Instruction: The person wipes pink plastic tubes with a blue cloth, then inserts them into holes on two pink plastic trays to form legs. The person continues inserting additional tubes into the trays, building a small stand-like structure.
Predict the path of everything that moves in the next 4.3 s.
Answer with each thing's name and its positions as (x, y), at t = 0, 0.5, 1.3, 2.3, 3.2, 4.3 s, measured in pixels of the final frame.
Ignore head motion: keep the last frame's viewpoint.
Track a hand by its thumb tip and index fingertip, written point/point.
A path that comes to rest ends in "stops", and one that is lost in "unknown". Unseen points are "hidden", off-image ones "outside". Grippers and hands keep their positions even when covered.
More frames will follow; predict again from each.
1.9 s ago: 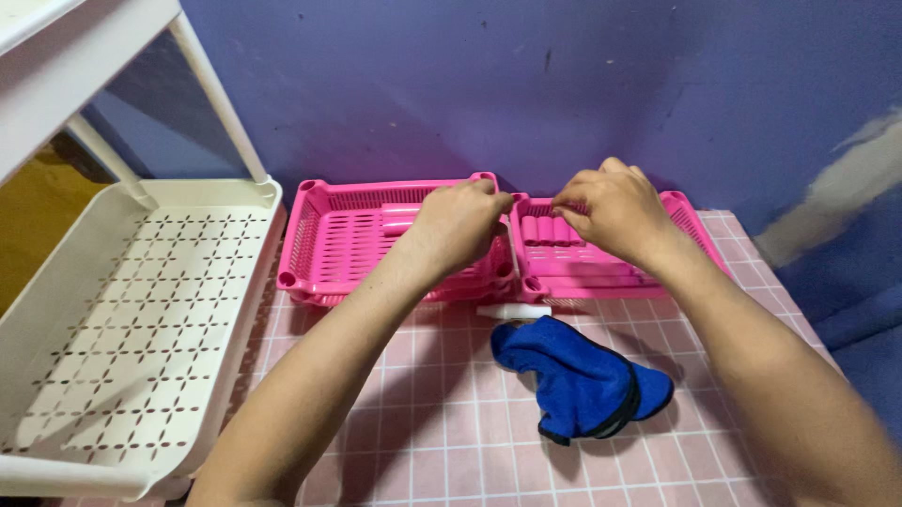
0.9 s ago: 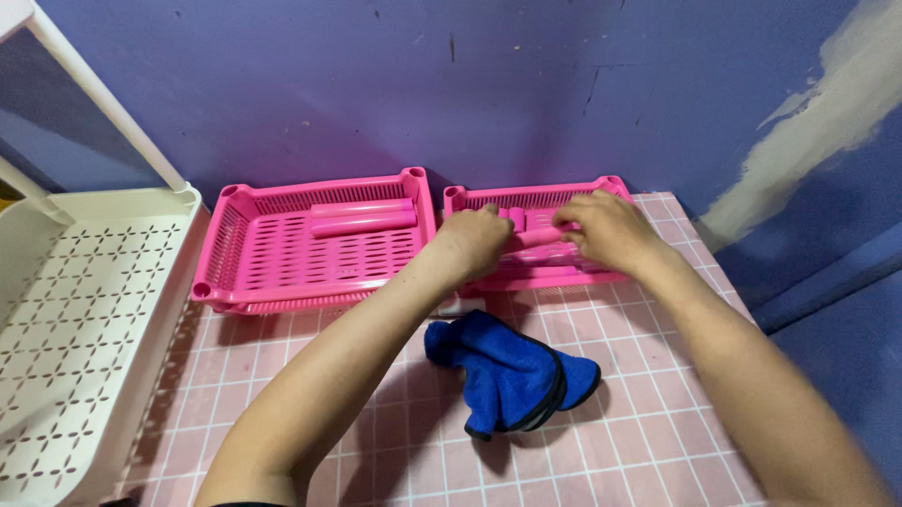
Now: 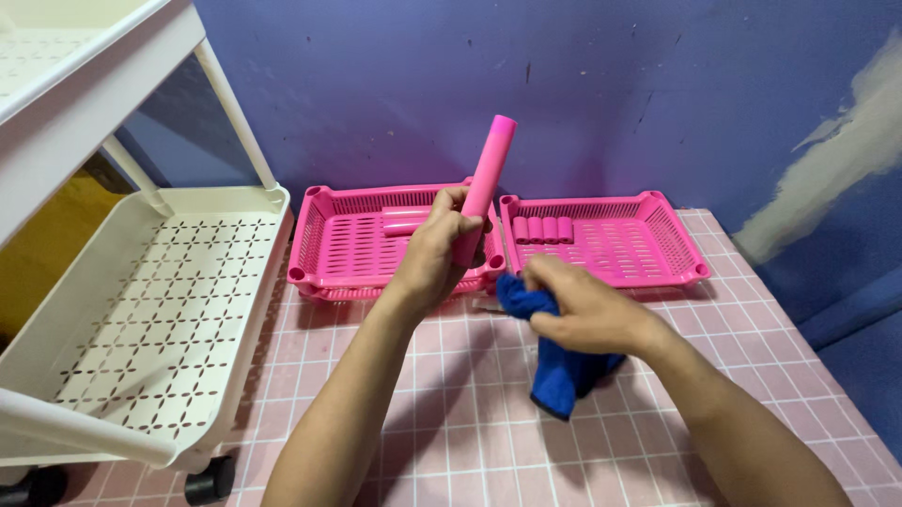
blue cloth with black trim: (561, 352) (519, 320) (592, 248) (535, 330) (570, 278) (585, 386)
long pink plastic tube: (483, 190) (532, 212) (562, 226) (527, 225) (543, 249) (453, 232)
left hand: (473, 215)/(481, 194) (471, 205)/(530, 207) (535, 237)/(559, 241) (502, 212)/(530, 200) (543, 250)/(548, 231) (423, 242)/(434, 231)
right hand: (543, 320)/(540, 294) (522, 287)/(506, 267) (607, 222)/(629, 184) (544, 287)/(522, 259) (592, 239)/(599, 211) (476, 239)/(473, 220)

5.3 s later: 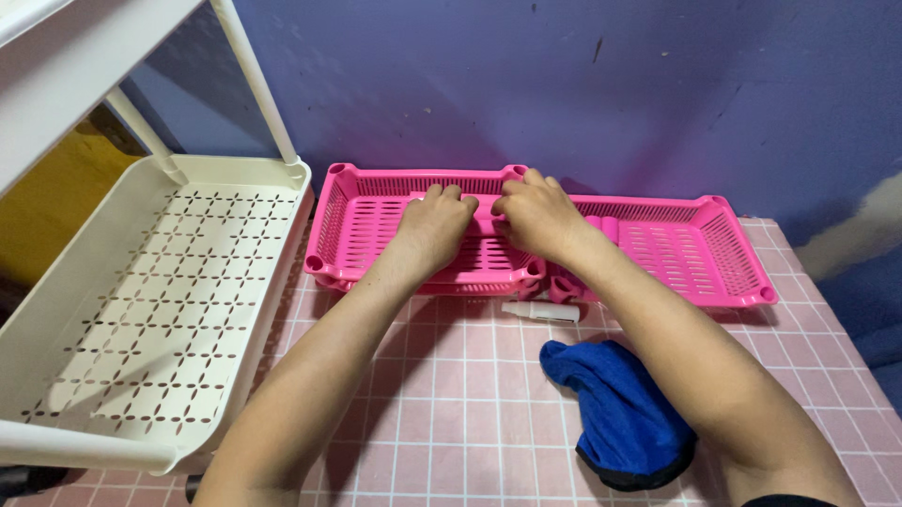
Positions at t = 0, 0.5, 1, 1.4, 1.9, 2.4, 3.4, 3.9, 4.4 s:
blue cloth with black trim: (624, 413) (624, 413) (624, 413) (624, 413) (624, 413) (623, 394) (578, 353) (577, 311) (620, 279)
long pink plastic tube: (476, 225) (450, 227) stops
long pink plastic tube: hidden hidden (628, 282) (633, 270) (631, 210) (561, 195) (604, 222) (582, 201) (592, 229)
left hand: (451, 230)/(464, 207) (577, 267)/(583, 247) (589, 262)/(591, 257) (601, 259)/(609, 254) (609, 248)/(595, 234) (537, 226)/(563, 208) (537, 238)/(570, 238) (528, 220)/(566, 214) (546, 236)/(578, 238)
right hand: (504, 228)/(498, 215) (643, 249)/(634, 233) (659, 281)/(650, 267) (659, 273)/(652, 261) (683, 240)/(696, 215) (597, 351)/(603, 334) (571, 311)/(563, 287) (586, 263)/(584, 228) (648, 238)/(645, 195)

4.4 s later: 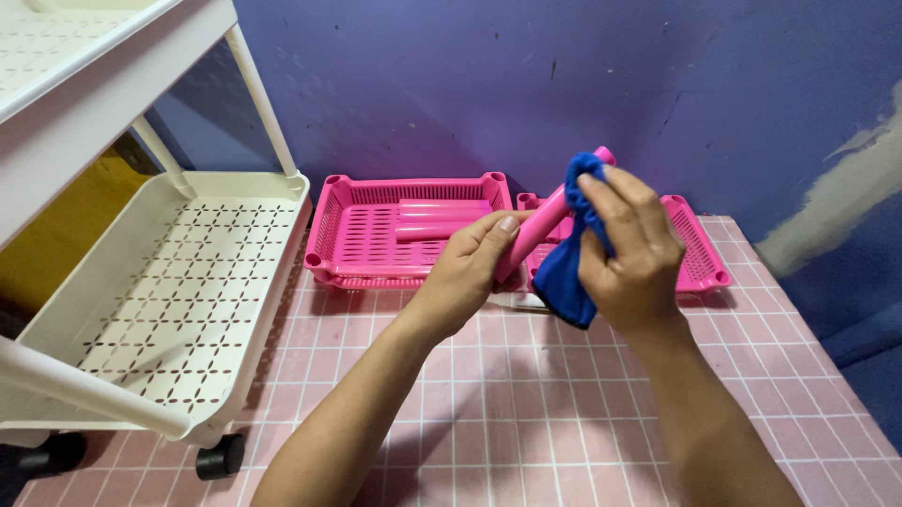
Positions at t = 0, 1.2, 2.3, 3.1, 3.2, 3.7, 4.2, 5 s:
blue cloth with black trim: (572, 253) (571, 251) (592, 248) (546, 304) (550, 315) (562, 288) (565, 367) (585, 389)
long pink plastic tube: (550, 214) (543, 215) (540, 211) (531, 213) (531, 216) (536, 235) (494, 196) (453, 239)
left hand: (510, 221)/(540, 225) (516, 221)/(544, 224) (502, 213)/(528, 223) (502, 211)/(531, 195) (505, 212)/(536, 199) (518, 226)/(546, 229) (479, 195)/(499, 184) (429, 239)/(452, 228)
right hand: (595, 218)/(585, 178) (586, 224)/(580, 187) (625, 194)/(626, 163) (563, 261)/(531, 234) (556, 275)/(523, 257) (580, 234)/(574, 209) (544, 325)/(515, 296) (544, 244)/(540, 238)

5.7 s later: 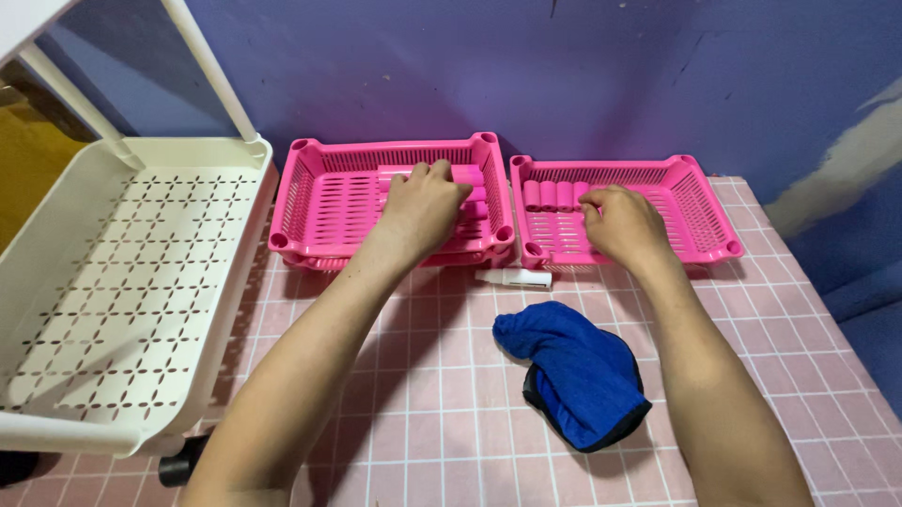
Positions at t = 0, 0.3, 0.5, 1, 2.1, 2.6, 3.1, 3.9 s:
blue cloth with black trim: (575, 372) (575, 372) (575, 372) (575, 372) (537, 275) (555, 286) (566, 289) (557, 290)
long pink plastic tube: (444, 214) (404, 213) stops
short pink plastic tube: (581, 194) (581, 194) hidden hidden (508, 202) (518, 188) (517, 185) (519, 200)
left hand: (446, 212)/(462, 196) (546, 206)/(554, 200) (573, 201)/(579, 193) (585, 184)/(592, 171) (515, 233)/(528, 158) (510, 222)/(523, 153) (508, 219)/(508, 142) (539, 245)/(536, 146)
right hand: (586, 207)/(584, 199) (602, 209)/(599, 200) (611, 209)/(609, 199) (627, 189)/(625, 182) (536, 226)/(535, 194) (536, 233)/(526, 210) (544, 237)/(538, 213) (545, 221)/(543, 199)

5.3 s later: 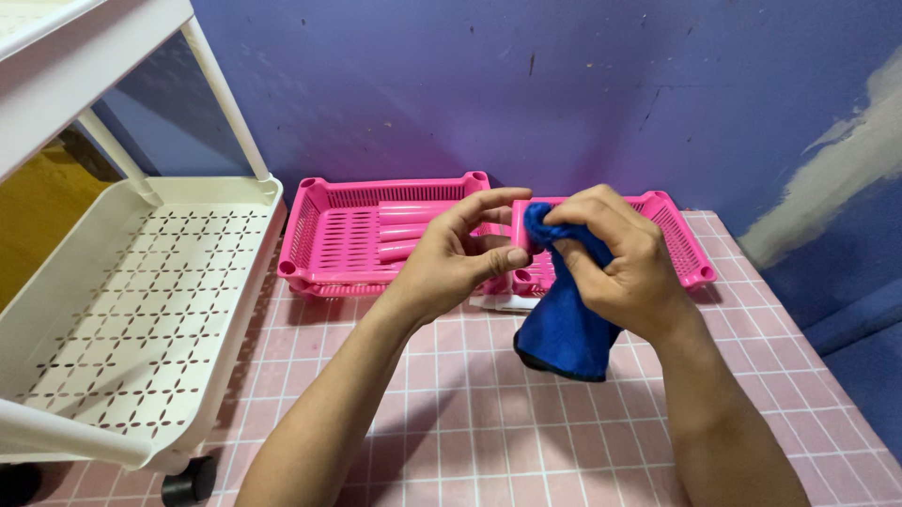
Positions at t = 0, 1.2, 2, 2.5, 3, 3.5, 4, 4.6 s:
blue cloth with black trim: (568, 304) (615, 368) (614, 378) (616, 373) (607, 379) (559, 293) (564, 290) (587, 298)
short pink plastic tube: (521, 225) (471, 241) (469, 252) stops
short pink plastic tube: hidden (522, 231) hidden hidden hidden (538, 221) (531, 213) (532, 209)
left hand: (523, 253)/(527, 194) (465, 248)/(466, 224) (523, 226)/(528, 218) (538, 234)/(536, 219) (547, 213)/(559, 186) (534, 247)/(541, 188) (536, 248)/(536, 179) (541, 242)/(528, 174)
right hand: (561, 242)/(552, 222) (558, 326)/(543, 306) (566, 340)/(554, 321) (580, 319)/(573, 299) (578, 330)/(569, 318) (561, 249)/(579, 217) (559, 235)/(558, 213) (574, 233)/(567, 209)

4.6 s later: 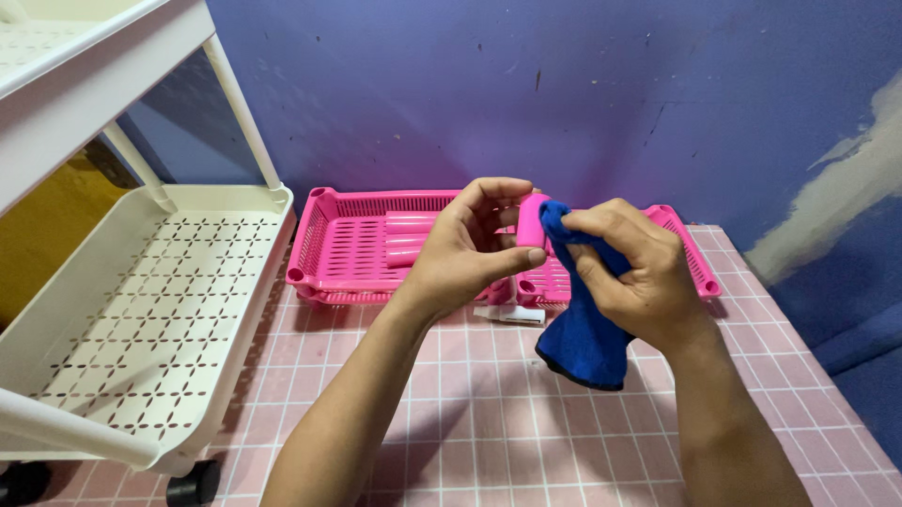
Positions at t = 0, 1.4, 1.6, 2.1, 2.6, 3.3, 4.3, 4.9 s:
blue cloth with black trim: (586, 310) (563, 297) (564, 315) (599, 363) (591, 397) (580, 381) (580, 381) (584, 392)
short pink plastic tube: (531, 221) (537, 217) (532, 213) (473, 227) (444, 261) hidden hidden (469, 254)
short pink plastic tube: (558, 245) (558, 245) (558, 245) (558, 245) (558, 245) (558, 245) (534, 230) (483, 203)
left hand: (541, 254)/(529, 188) (547, 253)/(537, 184) (540, 261)/(538, 180) (473, 254)/(490, 197) (434, 261)/(453, 246) (445, 257)/(455, 241) (544, 257)/(556, 188) (488, 239)/(490, 168)
right hand: (573, 245)/(565, 222) (571, 238)/(577, 216) (567, 259)/(563, 241) (544, 309)/(532, 289) (529, 383)/(514, 362) (564, 265)/(560, 251) (542, 235)/(548, 233) (534, 376)/(533, 349)

